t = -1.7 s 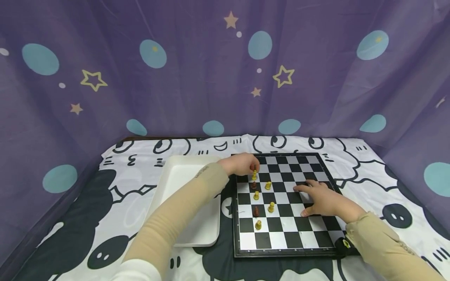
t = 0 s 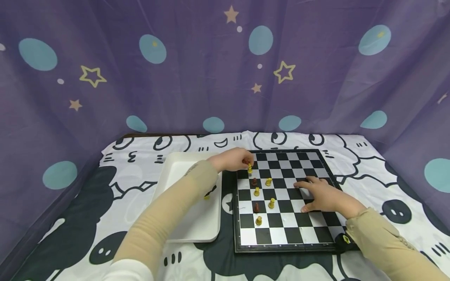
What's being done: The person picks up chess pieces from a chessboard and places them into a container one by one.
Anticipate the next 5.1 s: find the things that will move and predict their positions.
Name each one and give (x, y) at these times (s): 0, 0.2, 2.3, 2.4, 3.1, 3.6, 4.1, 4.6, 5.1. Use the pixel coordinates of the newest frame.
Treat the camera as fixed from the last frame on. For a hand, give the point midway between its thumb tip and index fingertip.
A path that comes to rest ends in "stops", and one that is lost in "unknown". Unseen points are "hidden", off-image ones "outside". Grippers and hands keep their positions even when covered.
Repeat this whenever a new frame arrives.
yellow chess pawn: (250, 169) (249, 168) (200, 166) (199, 167) stops
left hand: (246, 167) (245, 166) (195, 164) (194, 164) (193, 165) (192, 167) (190, 166) (190, 165) (192, 163)

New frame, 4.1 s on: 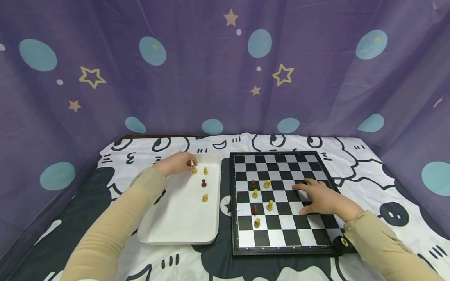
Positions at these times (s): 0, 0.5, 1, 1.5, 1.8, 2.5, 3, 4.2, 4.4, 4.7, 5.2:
left hand: (189, 168) (189, 166) (191, 165) (199, 166) (204, 167) (223, 167) (236, 169) (249, 179) (249, 181) stops

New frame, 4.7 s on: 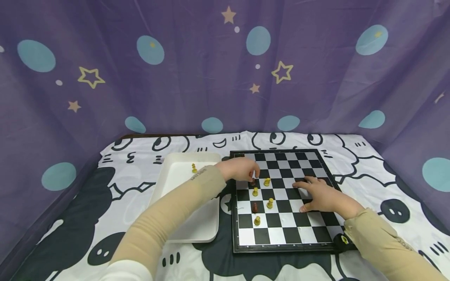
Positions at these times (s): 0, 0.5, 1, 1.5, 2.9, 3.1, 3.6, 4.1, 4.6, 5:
dark brown chess pawn: (253, 183) (253, 182) (253, 182) (253, 182) (253, 180) (251, 180) (250, 180) (248, 182) (237, 184) (226, 180)
left hand: (250, 181) (249, 182) (249, 182) (249, 182) (249, 178) (247, 178) (246, 180) (244, 182) (233, 183) (222, 180)

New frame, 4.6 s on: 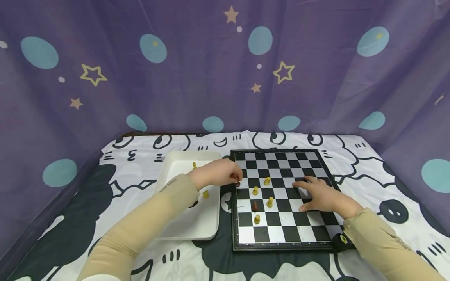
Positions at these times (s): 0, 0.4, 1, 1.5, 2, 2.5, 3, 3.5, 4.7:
dark brown chess pawn: (238, 183) (227, 179) (210, 175) (198, 174) (196, 177) stops
left hand: (234, 182) (223, 179) (205, 175) (193, 174) (192, 176) (191, 177) (190, 179) (191, 181) (194, 175)

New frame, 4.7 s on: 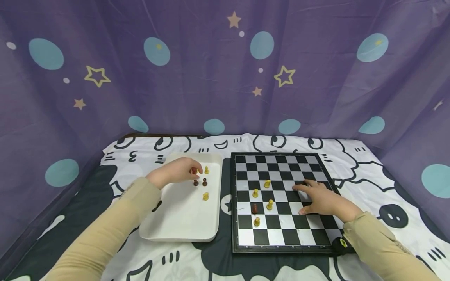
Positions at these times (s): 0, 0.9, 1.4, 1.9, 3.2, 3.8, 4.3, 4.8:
left hand: (195, 176) (217, 181) (232, 181) (242, 184) (253, 189) stops

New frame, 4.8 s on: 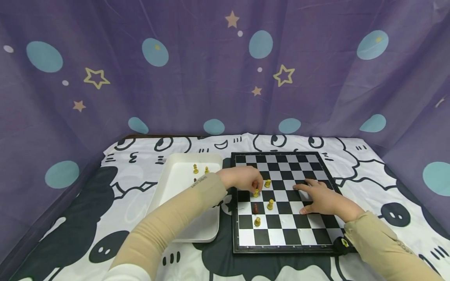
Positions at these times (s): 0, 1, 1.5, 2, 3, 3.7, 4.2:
yellow chess pawn: (256, 193) (257, 191) (257, 191) (255, 186) (239, 180) (221, 179) (208, 181)
left hand: (252, 192) (253, 191) (253, 191) (252, 187) (235, 181) (217, 179) (203, 182)

